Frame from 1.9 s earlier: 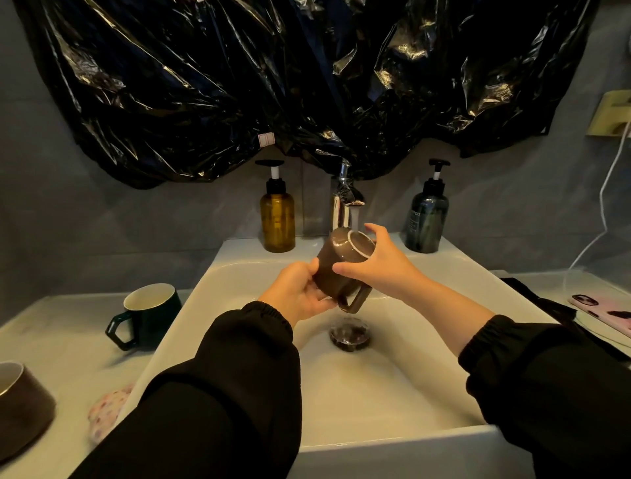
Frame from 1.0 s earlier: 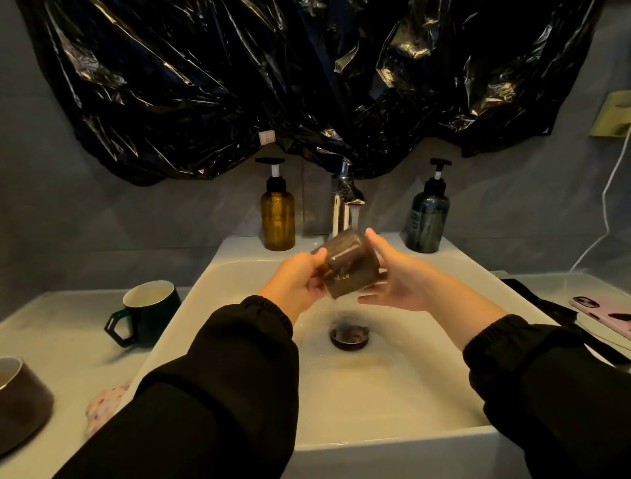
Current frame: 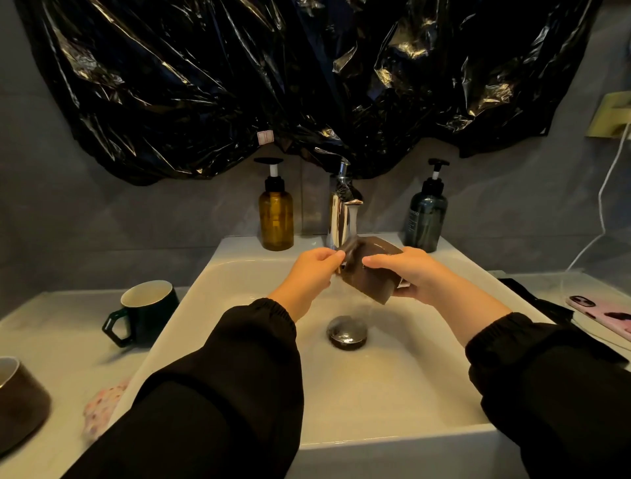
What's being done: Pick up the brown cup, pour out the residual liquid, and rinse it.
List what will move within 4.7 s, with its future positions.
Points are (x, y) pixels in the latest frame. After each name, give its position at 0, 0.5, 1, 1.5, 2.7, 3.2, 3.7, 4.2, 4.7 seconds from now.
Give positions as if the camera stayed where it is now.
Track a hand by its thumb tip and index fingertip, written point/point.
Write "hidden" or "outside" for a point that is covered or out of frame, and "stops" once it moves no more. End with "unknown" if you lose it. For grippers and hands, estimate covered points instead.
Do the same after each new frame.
brown cup: (372, 269) (351, 267) (346, 256) (356, 264) (364, 289) (364, 279) (363, 274) (353, 269) (368, 262)
left hand: (341, 249)/(347, 257) (320, 251)/(327, 257) (309, 251)/(320, 263) (315, 260)/(337, 277) (312, 247)/(332, 261) (336, 256)/(339, 261) (333, 266)/(334, 272) (332, 299)/(337, 290) (345, 280)/(348, 274)
right hand: (360, 262)/(379, 257) (329, 269)/(366, 225) (345, 276)/(359, 227) (358, 250)/(360, 255) (364, 252)/(377, 285) (369, 249)/(381, 282) (368, 240)/(375, 269) (345, 272)/(360, 236) (363, 259)/(375, 232)

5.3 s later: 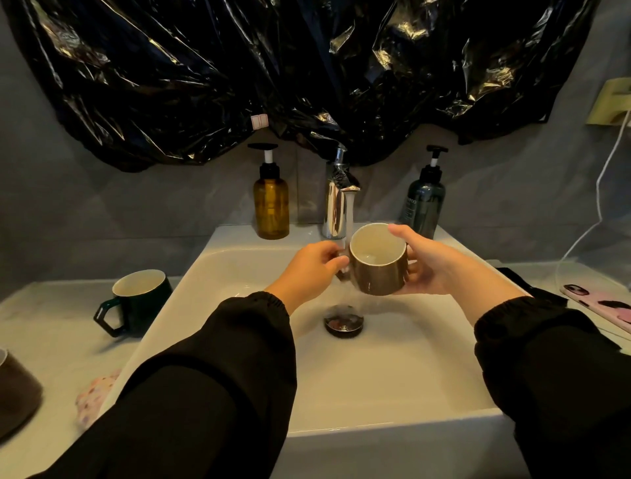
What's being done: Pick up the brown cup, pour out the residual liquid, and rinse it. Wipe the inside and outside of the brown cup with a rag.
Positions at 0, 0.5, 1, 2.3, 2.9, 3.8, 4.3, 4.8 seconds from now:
brown cup: (379, 260) (347, 255) (353, 272) (349, 267) (333, 253) (309, 260) (139, 275) outside
pink patterned rag: (95, 398) (95, 398) (95, 398) (95, 398) (95, 398) (95, 398) (95, 398) (96, 445)
left hand: (346, 254)/(346, 251) (308, 238)/(315, 251) (317, 253)/(323, 270) (332, 251)/(333, 266) (329, 269)/(325, 264) (297, 288)/(289, 286) (93, 244)/(76, 279) outside
right hand: (381, 231)/(390, 255) (357, 255)/(354, 250) (346, 257)/(352, 267) (377, 275)/(359, 218) (309, 169)/(314, 134) (315, 212)/(307, 187) (235, 273)/(227, 259) (73, 415)/(93, 376)

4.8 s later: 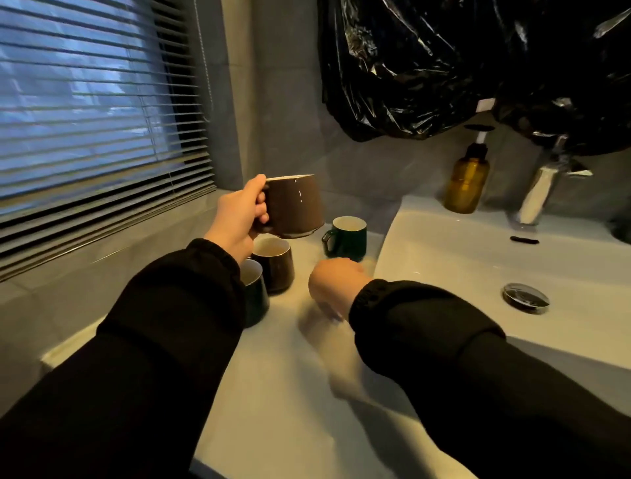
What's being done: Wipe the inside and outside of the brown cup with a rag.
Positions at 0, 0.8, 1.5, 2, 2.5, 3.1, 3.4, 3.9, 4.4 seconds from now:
brown cup: (293, 205) (385, 205) (544, 239) (552, 243) (562, 243) (547, 237) (550, 230) (569, 244) (569, 235)
pink patterned rag: (332, 312) (437, 221) (554, 228) (584, 224) (592, 221) (563, 230) (585, 219) (606, 222) (611, 254)
left hand: (263, 178)/(268, 193) (353, 177)/(358, 189) (523, 207)/(536, 215) (521, 212)/(534, 223) (536, 209)/(548, 225) (522, 206)/(537, 218) (514, 203)/(531, 213) (544, 208)/(555, 225) (524, 205)/(535, 215)
right hand: (327, 289)/(330, 272) (431, 209)/(433, 218) (563, 233)/(561, 236) (584, 212)/(579, 212) (591, 209)/(583, 212) (552, 226)/(553, 223) (580, 213)/(576, 213) (603, 209)/(598, 213) (606, 212)/(600, 218)

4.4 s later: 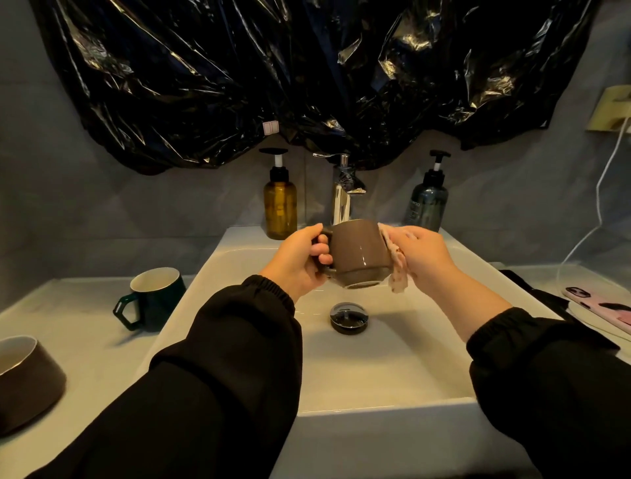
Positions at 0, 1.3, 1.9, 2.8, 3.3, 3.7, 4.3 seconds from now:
brown cup: (359, 254) (347, 236) (320, 236) (332, 230) (327, 231) (325, 228) (320, 222)
pink patterned rag: (396, 262) (395, 253) (332, 259) (378, 234) (370, 241) (372, 242) (352, 267)
left hand: (320, 228)/(326, 240) (309, 226)/(312, 234) (291, 239)/(290, 242) (293, 233)/(297, 238) (290, 233)/(297, 239) (284, 232)/(290, 237) (283, 232)/(290, 235)
right hand: (384, 224)/(381, 230) (391, 223)/(387, 213) (337, 270)/(328, 259) (376, 216)/(374, 211) (367, 237)/(359, 235) (370, 231)/(366, 229) (349, 256)/(342, 258)

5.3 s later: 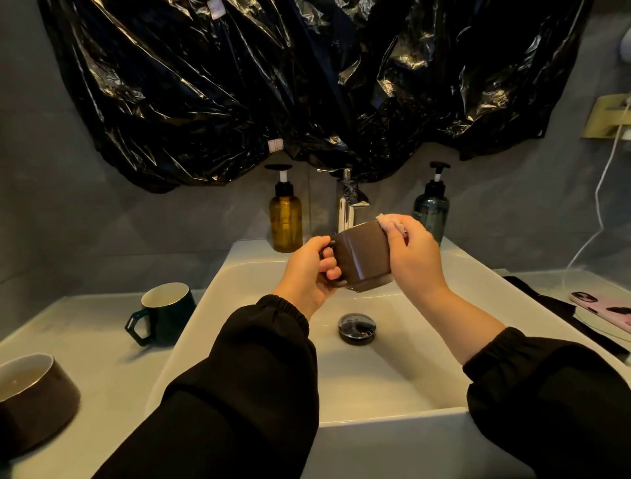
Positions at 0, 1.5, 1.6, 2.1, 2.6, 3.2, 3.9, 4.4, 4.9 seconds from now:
brown cup: (363, 256) (373, 275) (373, 274) (371, 273) (359, 268) (360, 265) (358, 258) (346, 253) (347, 262)
pink patterned rag: (393, 226) (427, 294) (427, 293) (400, 245) (389, 227) (387, 236) (403, 271) (405, 262) (357, 215)
left hand: (327, 242)/(330, 253) (365, 302)/(379, 253) (369, 299)/(378, 260) (381, 307)/(362, 237) (372, 286)/(351, 238) (366, 282)/(347, 239) (372, 289)/(341, 216) (327, 232)/(352, 251) (349, 243)/(351, 252)
right hand: (390, 217)/(378, 217) (409, 260)/(395, 268) (407, 257)/(396, 267) (396, 224)/(377, 233) (386, 219)/(371, 215) (376, 231)/(366, 234) (375, 235)/(382, 250) (379, 229)/(383, 242) (366, 224)/(353, 221)

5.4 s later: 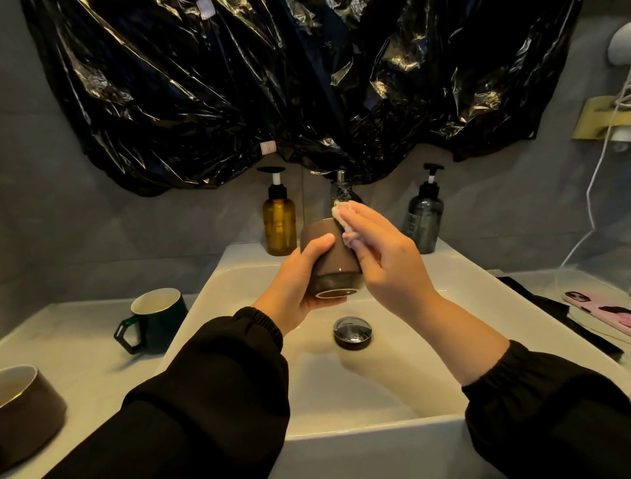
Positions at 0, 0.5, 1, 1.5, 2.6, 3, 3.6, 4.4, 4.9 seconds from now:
brown cup: (332, 258) (326, 252) (312, 261) (313, 257) (330, 250) (324, 250) (323, 252) (315, 256) (326, 252)
pink patterned rag: (345, 223) (368, 230) (342, 248) (349, 253) (384, 264) (369, 269) (399, 230) (345, 248) (371, 280)
left hand: (332, 235)/(335, 243) (317, 230)/(326, 246) (300, 233)/(316, 254) (299, 229)/(318, 252) (314, 230)/(332, 241) (303, 228)/(330, 245) (310, 230)/(324, 245) (312, 231)/(317, 247) (321, 232)/(318, 238)
right hand: (352, 238)/(338, 207) (367, 230)/(368, 199) (340, 254)/(334, 226) (343, 256)/(343, 236) (376, 246)/(363, 240) (361, 251)/(349, 246) (406, 210)/(399, 194) (340, 256)/(331, 225) (366, 237)/(359, 252)

